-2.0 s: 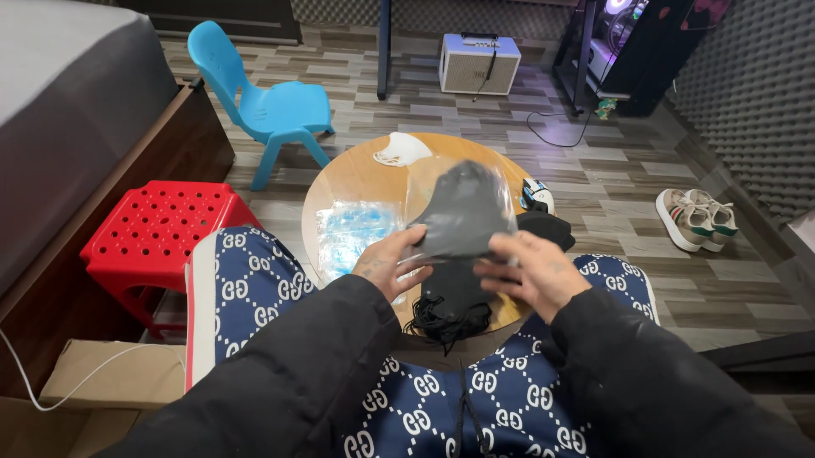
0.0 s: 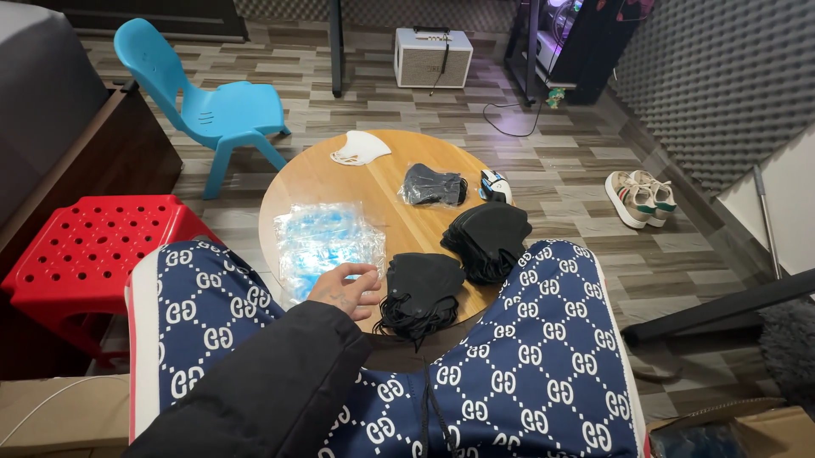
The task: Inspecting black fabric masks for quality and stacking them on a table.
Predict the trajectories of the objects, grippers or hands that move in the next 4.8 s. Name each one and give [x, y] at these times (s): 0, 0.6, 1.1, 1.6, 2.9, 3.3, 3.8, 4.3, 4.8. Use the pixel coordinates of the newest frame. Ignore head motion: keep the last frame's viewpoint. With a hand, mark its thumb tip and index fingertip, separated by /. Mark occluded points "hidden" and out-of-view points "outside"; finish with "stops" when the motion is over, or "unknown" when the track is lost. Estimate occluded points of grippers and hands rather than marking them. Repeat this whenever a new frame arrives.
black fabric mask: [423, 280] [423, 280] [423, 280] [423, 280] [414, 277] [412, 272] [365, 286] stops
left hand: [373, 273]/[372, 272] [374, 276]/[371, 275] [371, 277]/[372, 274] [372, 288]/[372, 285] [374, 296]/[373, 294] [377, 274]/[359, 273] [366, 278]/[352, 285] stops

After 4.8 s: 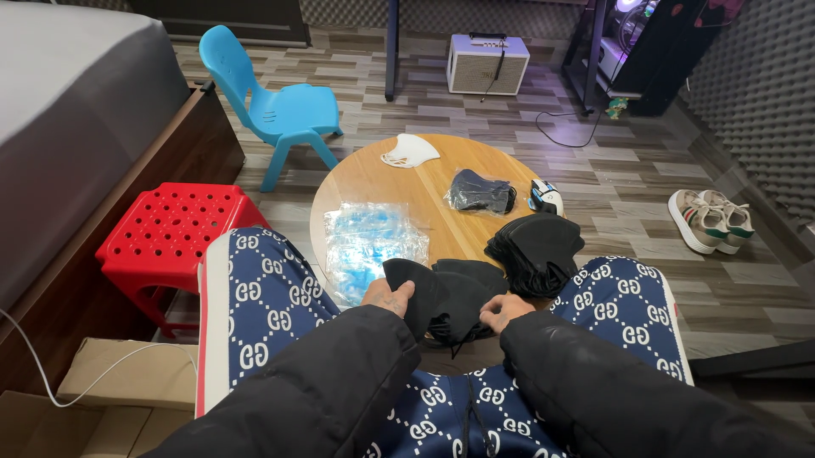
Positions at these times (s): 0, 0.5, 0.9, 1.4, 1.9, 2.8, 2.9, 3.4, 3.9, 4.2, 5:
black fabric mask: [416, 289] [408, 285] [396, 274] hidden hidden hidden hidden hidden hidden hidden hidden
black fabric mask: [471, 289] [474, 276] [443, 290] [443, 292] [451, 299] [446, 301] [429, 295] [417, 289] [416, 291] [416, 290] [402, 275]
black fabric mask: hidden hidden hidden hidden hidden hidden hidden [472, 288] [472, 288] [469, 290] [443, 293]
left hand: [414, 281]/[398, 287] [407, 274]/[390, 286] [416, 270]/[398, 282] [426, 232]/[423, 268] [444, 273]/[435, 284] [440, 281]/[425, 290] [420, 277]/[407, 287] [408, 272]/[391, 281] [412, 270]/[393, 281] [410, 270]/[391, 281] [425, 266]/[418, 278]
right hand: [482, 314]/[483, 313] [509, 276]/[507, 270] [480, 286]/[478, 281] [475, 292]/[475, 284] [476, 279]/[471, 288] [471, 279]/[466, 289] [474, 287]/[470, 291] [465, 323]/[468, 300] [477, 316]/[480, 313] [497, 294]/[503, 280] [475, 286]/[475, 278]

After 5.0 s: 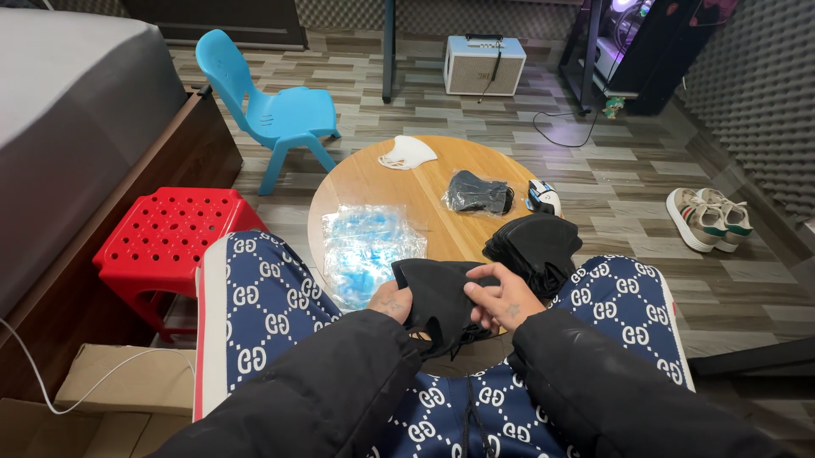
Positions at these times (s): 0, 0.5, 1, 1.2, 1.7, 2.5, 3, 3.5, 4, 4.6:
black fabric mask: [439, 294] [440, 298] [454, 298] [455, 299] [440, 301] [417, 293] [417, 293] [410, 289] [399, 272] hidden
black fabric mask: hidden hidden hidden hidden hidden [470, 288] [470, 288] [468, 288] [449, 290] [445, 299]
left hand: [421, 267]/[415, 279] [427, 256]/[419, 277] [419, 255]/[428, 253] [420, 256]/[433, 258] [431, 281]/[417, 289] [419, 276]/[401, 284] [411, 276]/[391, 285] [408, 272]/[393, 282] [414, 272]/[401, 282] [428, 259]/[418, 280]
right hand: [471, 287]/[472, 279] [468, 288]/[465, 296] [476, 275]/[468, 286] [472, 276]/[465, 287] [471, 278]/[464, 290] [470, 317]/[471, 309] [477, 314]/[481, 313] [495, 286]/[494, 277] [481, 280]/[476, 269] [472, 286]/[478, 286]

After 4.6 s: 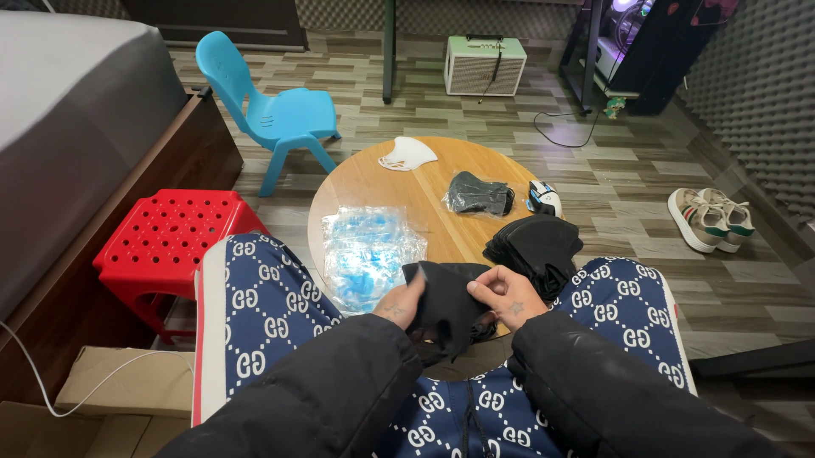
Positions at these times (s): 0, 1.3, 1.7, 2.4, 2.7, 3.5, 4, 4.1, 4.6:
black fabric mask: [444, 300] [447, 305] [424, 300] [413, 296] [413, 296] [420, 300] [419, 300] [417, 299] [399, 272]
black fabric mask: hidden hidden hidden [467, 289] [467, 289] [475, 292] [473, 291] [473, 288] [447, 295]
left hand: [427, 261]/[417, 282] [445, 243]/[439, 266] [415, 278]/[405, 289] [424, 274]/[405, 285] [423, 275]/[404, 285] [413, 277]/[400, 287] [419, 277]/[405, 288] [416, 276]/[401, 288] [410, 271]/[399, 284]
right hand: [471, 287]/[477, 287] [467, 281]/[461, 287] [469, 293]/[465, 292] [468, 325]/[469, 312] [470, 325]/[471, 314] [492, 307]/[494, 307] [500, 303]/[503, 294] [500, 297]/[505, 286] [479, 281]/[479, 274]

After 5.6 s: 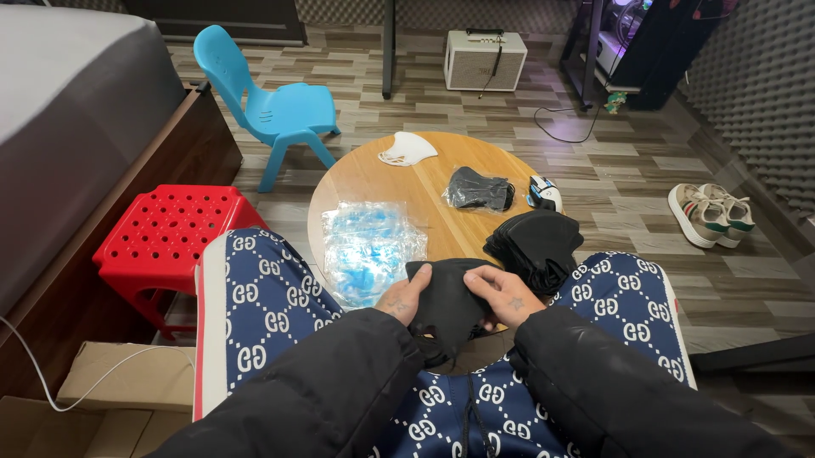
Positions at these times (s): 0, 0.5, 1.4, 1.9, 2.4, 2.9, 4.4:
black fabric mask: [446, 299] [451, 299] [422, 294] [409, 286] [409, 286] [408, 286] hidden
black fabric mask: hidden hidden [470, 285] [470, 285] [470, 285] [468, 293] [449, 298]
left hand: [441, 260]/[426, 278] [416, 252]/[429, 253] [418, 275]/[402, 280] [395, 265]/[383, 274] [397, 266]/[383, 274] [396, 263]/[379, 273] [427, 256]/[428, 257]
right hand: [468, 277]/[464, 278] [472, 273]/[464, 283] [474, 302]/[474, 294] [468, 329]/[469, 313] [471, 330]/[470, 322] [498, 288]/[498, 282] [474, 271]/[467, 279]

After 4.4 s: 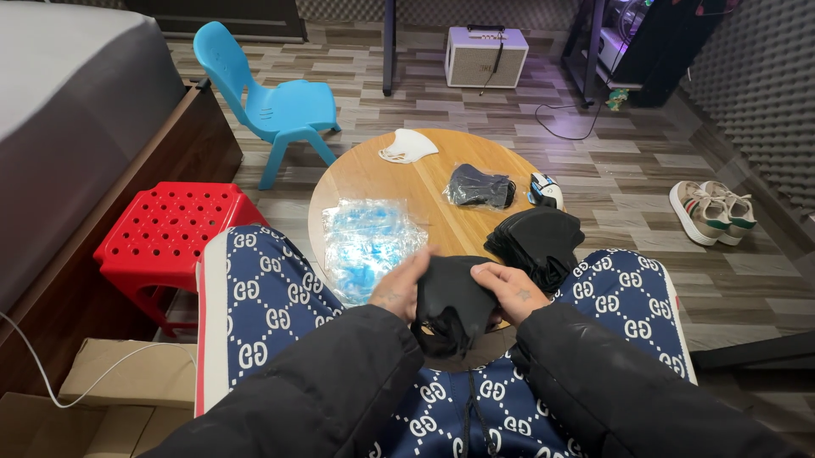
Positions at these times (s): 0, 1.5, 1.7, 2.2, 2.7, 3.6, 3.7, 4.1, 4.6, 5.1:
black fabric mask: [451, 296] [419, 286] [418, 286] [420, 287] [410, 280] hidden hidden hidden hidden hidden
black fabric mask: hidden [475, 284] [475, 284] [475, 284] [473, 281] [448, 294] stops
left hand: [429, 254]/[429, 255] [409, 268]/[396, 274] [408, 269]/[395, 274] [411, 268]/[397, 274] [397, 261]/[382, 268] [436, 257]/[423, 273] [433, 247]/[420, 273] [425, 246]/[428, 266] [416, 248]/[428, 252] [453, 256]/[450, 266]
right hand: [475, 269]/[469, 277] [467, 328]/[474, 304] [468, 326]/[473, 309] [485, 313]/[487, 309] [510, 278]/[506, 268] [475, 283]/[480, 285] [474, 281]/[481, 284] [471, 278]/[474, 283] [467, 273]/[466, 282] [466, 272]/[461, 276]

